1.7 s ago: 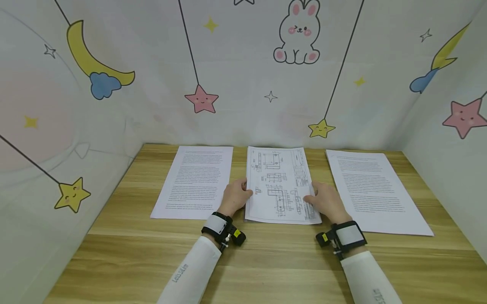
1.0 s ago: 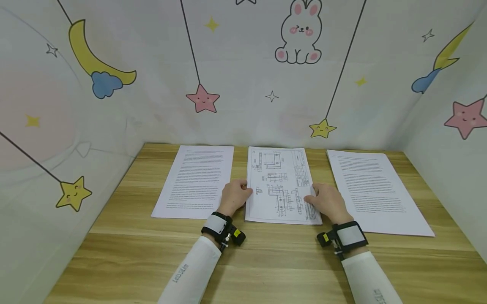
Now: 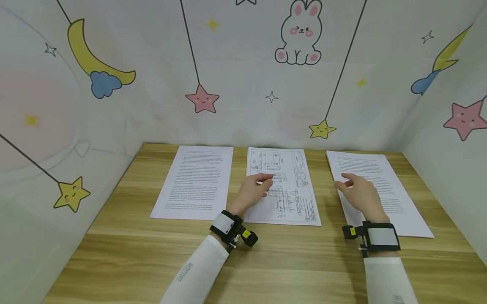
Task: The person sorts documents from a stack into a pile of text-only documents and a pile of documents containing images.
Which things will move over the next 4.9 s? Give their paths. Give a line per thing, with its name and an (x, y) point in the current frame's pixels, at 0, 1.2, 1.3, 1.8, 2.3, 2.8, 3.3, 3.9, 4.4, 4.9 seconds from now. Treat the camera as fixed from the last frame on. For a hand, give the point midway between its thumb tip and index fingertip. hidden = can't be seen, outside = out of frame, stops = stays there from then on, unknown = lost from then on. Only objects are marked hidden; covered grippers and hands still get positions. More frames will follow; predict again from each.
full-page text sheet: (372, 189) (372, 189) (372, 189) (368, 188) (367, 189) (365, 189) (359, 188) (357, 185) (349, 171) (333, 162)
left hand: (268, 178) (322, 197) (322, 197) (329, 200) (329, 198) (332, 200) (333, 200) (330, 198) (315, 188) (294, 182)
right hand: (331, 178) (384, 194) (384, 195) (383, 195) (383, 193) (383, 194) (380, 193) (378, 189) (377, 175) (356, 165)

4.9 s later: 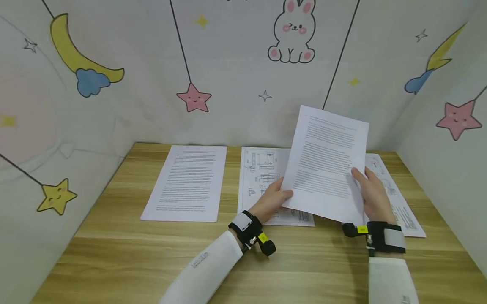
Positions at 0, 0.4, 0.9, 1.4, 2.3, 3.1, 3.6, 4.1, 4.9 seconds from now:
full-page text sheet: (326, 162) (315, 163) (287, 164) (263, 166) (228, 169) (201, 172) (190, 175) (189, 181) (189, 182)
left hand: (288, 183) (278, 180) (256, 171) (234, 170) (199, 170) (169, 173) (161, 175) (158, 179) (156, 183)
right hand: (350, 164) (337, 162) (313, 159) (288, 165) (252, 169) (223, 176) (213, 178) (214, 185) (212, 187)

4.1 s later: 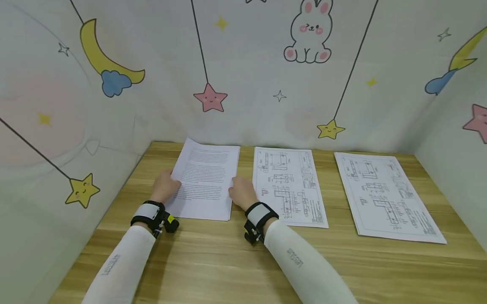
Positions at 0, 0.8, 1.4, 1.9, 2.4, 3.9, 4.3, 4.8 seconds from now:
left hand: (174, 176) (172, 181) (178, 175) (188, 170) (209, 164) (291, 186) (309, 196) (325, 201)
right hand: (228, 184) (226, 186) (228, 189) (250, 181) (278, 173) (370, 169) (386, 179) (393, 191)

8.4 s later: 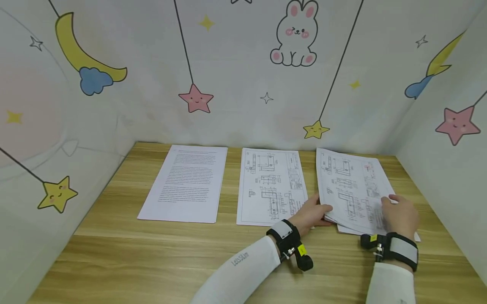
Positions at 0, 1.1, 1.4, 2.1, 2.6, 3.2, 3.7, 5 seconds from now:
technical drawing sheet with red mark: (354, 190) (355, 190) (353, 191) (352, 192) (350, 191) (344, 183) (327, 165) (273, 172)
left hand: (327, 200) (323, 200) (317, 201) (326, 202) (321, 200) (309, 193) (291, 180) (241, 178)
right hand: (383, 197) (380, 196) (378, 195) (373, 194) (364, 191) (367, 187) (350, 170) (294, 172)

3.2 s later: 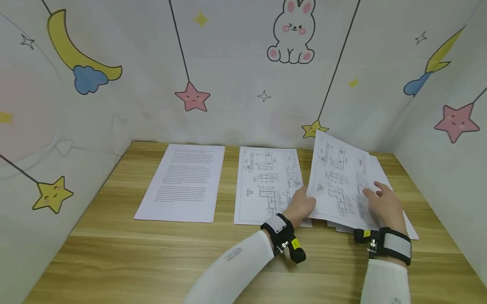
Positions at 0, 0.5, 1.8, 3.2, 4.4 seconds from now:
technical drawing sheet with red mark: (342, 182) (325, 164) (271, 171) (271, 183) (270, 183)
left hand: (307, 192) (288, 179) (238, 177) (236, 185) (245, 176)
right hand: (365, 185) (348, 169) (292, 170) (296, 181) (307, 177)

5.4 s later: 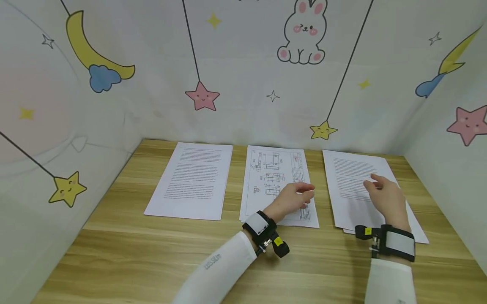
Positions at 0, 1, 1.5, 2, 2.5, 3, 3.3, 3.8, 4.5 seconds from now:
partly filled text sheet: (363, 191) (363, 191) (364, 191) (360, 189) (357, 188) (356, 187) (352, 181) (342, 168) (317, 160)
left hand: (308, 189) (322, 195) (324, 195) (324, 195) (328, 197) (324, 200) (318, 198) (303, 187) (278, 181)
right hand: (362, 178) (380, 196) (379, 197) (380, 196) (381, 193) (381, 192) (377, 188) (372, 172) (337, 161)

